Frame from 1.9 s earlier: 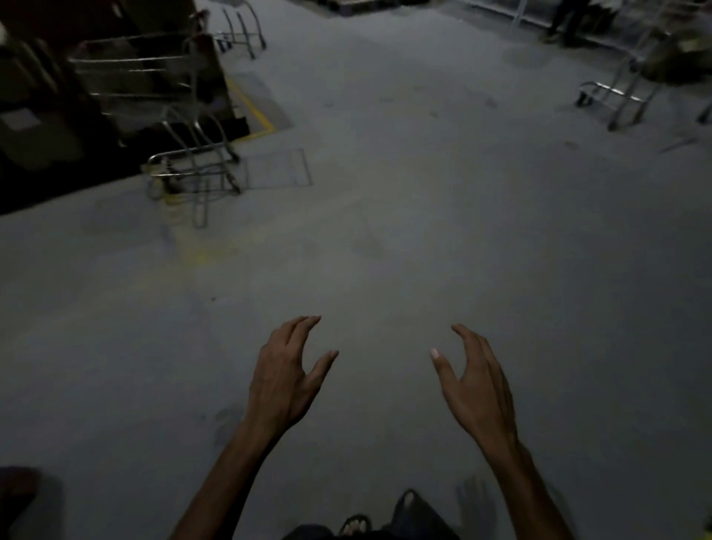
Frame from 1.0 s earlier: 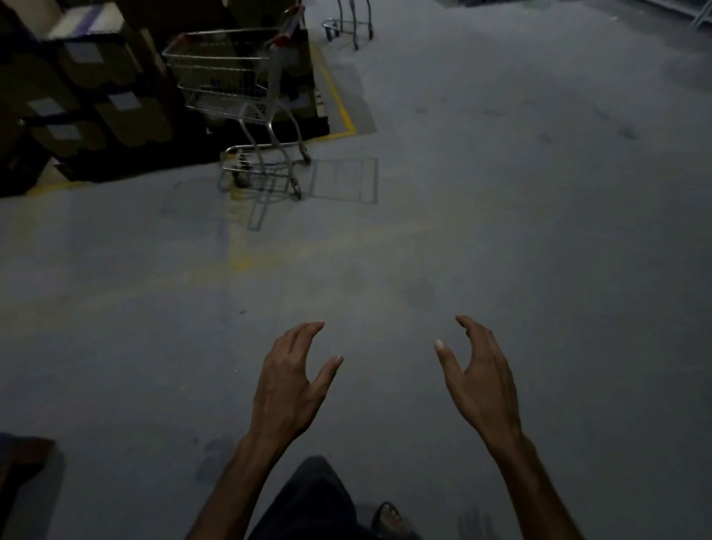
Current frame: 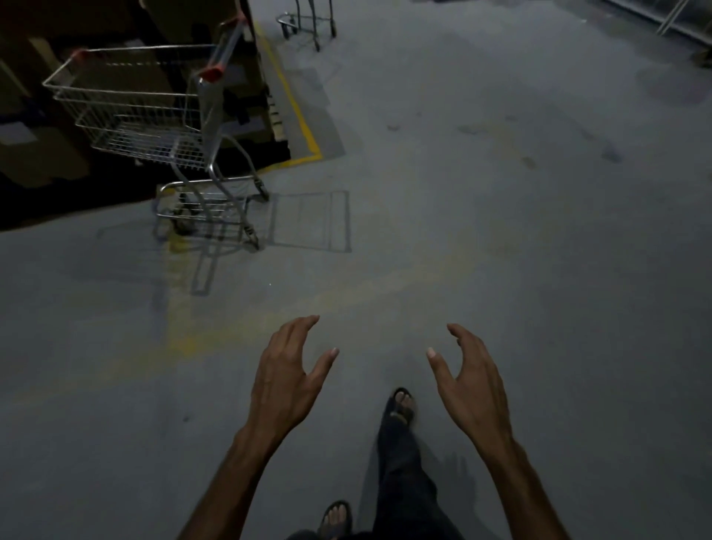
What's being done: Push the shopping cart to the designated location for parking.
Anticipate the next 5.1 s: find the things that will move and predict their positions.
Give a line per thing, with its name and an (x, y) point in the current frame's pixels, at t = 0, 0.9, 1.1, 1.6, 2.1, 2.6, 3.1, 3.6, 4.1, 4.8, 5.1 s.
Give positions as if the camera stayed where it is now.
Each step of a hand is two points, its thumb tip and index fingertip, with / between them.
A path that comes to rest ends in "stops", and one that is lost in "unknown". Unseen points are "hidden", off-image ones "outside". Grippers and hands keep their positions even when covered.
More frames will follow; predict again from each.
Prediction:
metal shopping cart with red corners: (169, 137) (169, 137) (169, 137) (169, 137) (169, 137) (169, 137) (162, 134) (154, 138) (141, 156) (195, 212) (248, 237)
left hand: (332, 347)/(316, 318) (362, 157)/(346, 147) (354, 126)/(341, 117) (333, 81)/(322, 77) (310, 40)/(299, 37) (273, 29)/(259, 31) (236, 42)/(226, 49) (229, 41)/(228, 65) (225, 41)/(233, 62) (259, 52)/(285, 71) (283, 59)/(311, 78)
right hand: (434, 347)/(451, 324) (427, 145)/(433, 137) (414, 116)/(421, 109) (382, 73)/(387, 69) (344, 32)/(344, 30) (299, 23)/(296, 22) (242, 24)/(235, 23) (237, 40)/(238, 38) (226, 32)/(220, 33) (233, 40)/(218, 56) (251, 54)/(230, 72)

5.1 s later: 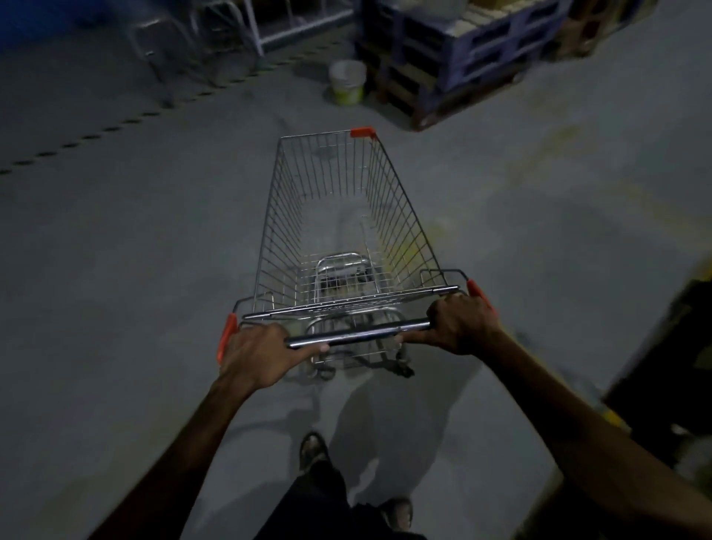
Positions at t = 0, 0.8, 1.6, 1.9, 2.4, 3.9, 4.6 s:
metal shopping cart with red corners: (339, 239) (182, 215) (142, 147) (142, 119) (127, 81) outside outside
left hand: (327, 343)/(276, 361) (160, 276)/(136, 317) (124, 170)/(110, 203) (127, 133)/(115, 165) (110, 81)/(105, 108) outside/(46, 22) outside
right hand: (398, 336)/(445, 334) (228, 256)/(274, 247) (170, 157)/(209, 162) (165, 120)/(205, 131) (149, 77)/(179, 89) outside/(113, 7) outside

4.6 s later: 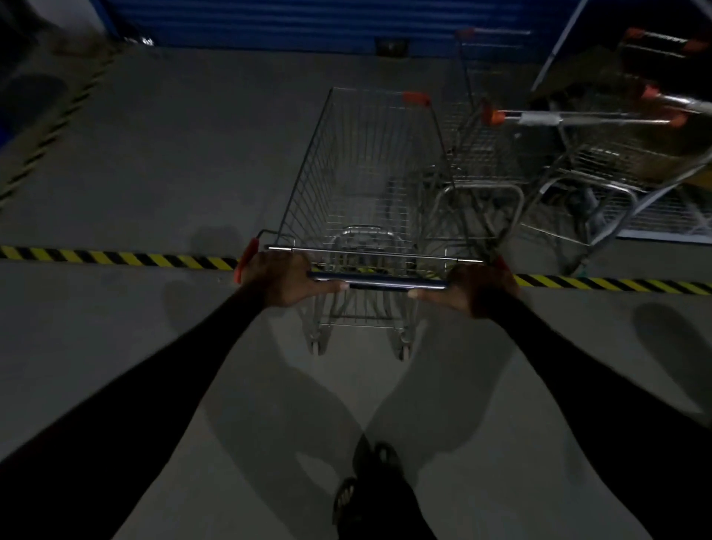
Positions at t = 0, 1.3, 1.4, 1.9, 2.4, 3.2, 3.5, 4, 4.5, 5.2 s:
metal shopping cart with red corners: (370, 195) (385, 7) (383, 1) outside outside (387, 35) (387, 35) hidden hidden hidden
left hand: (349, 285)/(311, 284) (354, 73)/(334, 82) (356, 63)/(335, 75) (356, 47)/(331, 69) (342, 66)/(331, 53) (273, 128)/(247, 129) (230, 161)/(199, 170) (161, 270)/(122, 292) (61, 324)/(21, 353) outside
right hand: (411, 294)/(456, 300) (394, 83)/(425, 101) (394, 77)/(424, 97) (394, 62)/(420, 93) (397, 55)/(400, 58) (314, 104)/(312, 107) (280, 137)/(274, 131) (204, 200)/(197, 196) (118, 231)/(109, 226) outside

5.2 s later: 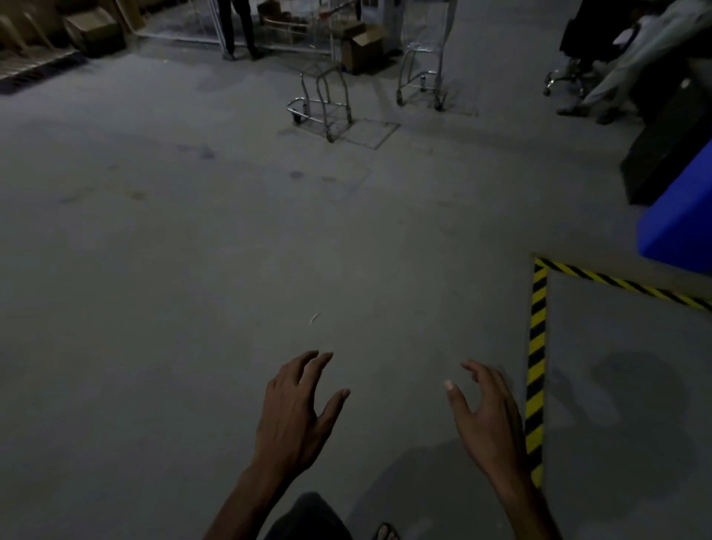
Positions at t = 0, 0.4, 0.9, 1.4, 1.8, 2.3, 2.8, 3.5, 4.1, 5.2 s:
left hand: (343, 389)/(329, 355) (342, 284)/(329, 268) (335, 194)/(326, 186) (357, 140)/(348, 135) (355, 107)/(345, 105) (349, 70)/(341, 71) (350, 57)/(344, 58) (358, 31)/(352, 33) (356, 12)/(352, 13) (341, 9)/(334, 18)
right hand: (450, 382)/(460, 365) (420, 288)/(428, 276) (405, 197)/(414, 189) (411, 146)/(418, 141) (404, 112)/(408, 107) (389, 78)/(393, 74) (384, 64)/(388, 63) (383, 36)/(385, 35) (376, 16)/(378, 16) (349, 5)/(353, 8)

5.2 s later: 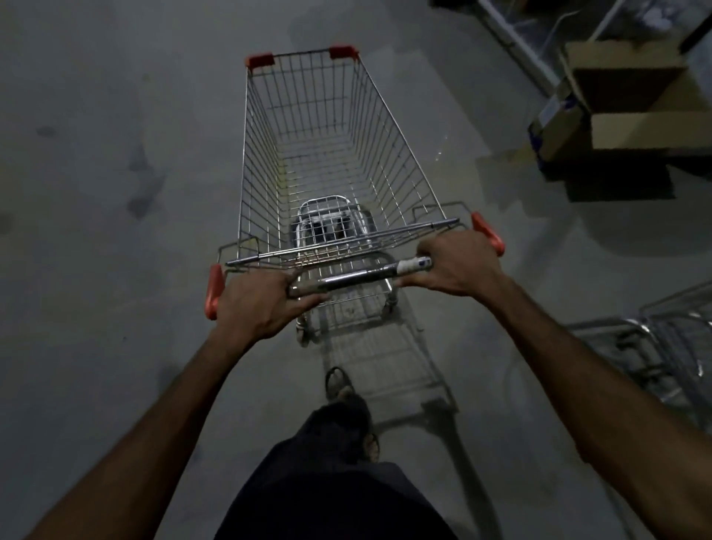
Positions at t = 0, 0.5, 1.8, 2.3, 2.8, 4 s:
metal shopping cart with red corners: (328, 184) (297, 167) (66, 410) outside outside outside
left hand: (326, 291)/(288, 292) (313, 254)/(266, 273) (208, 395)/(213, 455) outside outside outside
right hand: (393, 279)/(432, 267) (373, 235)/(416, 224) (210, 324)/(212, 279) (56, 521)/(71, 442) outside outside

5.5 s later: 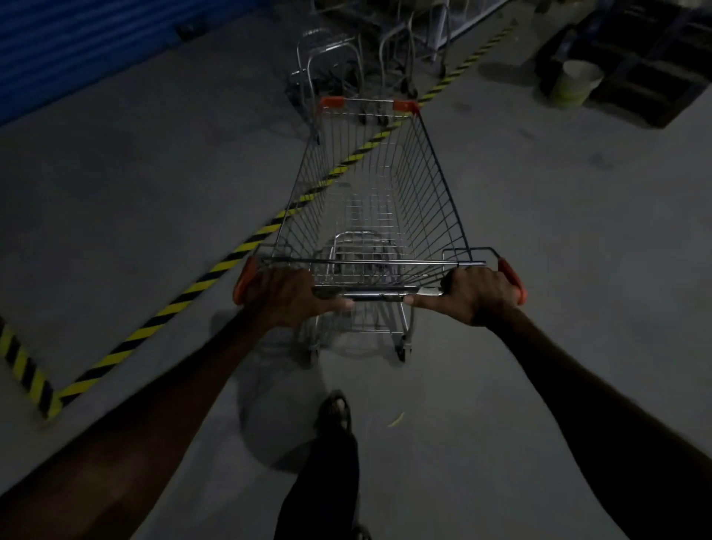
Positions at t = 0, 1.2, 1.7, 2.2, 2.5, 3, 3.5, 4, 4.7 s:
metal shopping cart with red corners: (362, 206) outside outside outside outside outside outside outside outside
left hand: (354, 303)/(307, 302) (291, 25)/(321, 32) unknown
right hand: (407, 294)/(455, 307) (360, 49)/(388, 62) (330, 11)/(357, 19) outside outside outside outside outside (281, 47)/(262, 49)

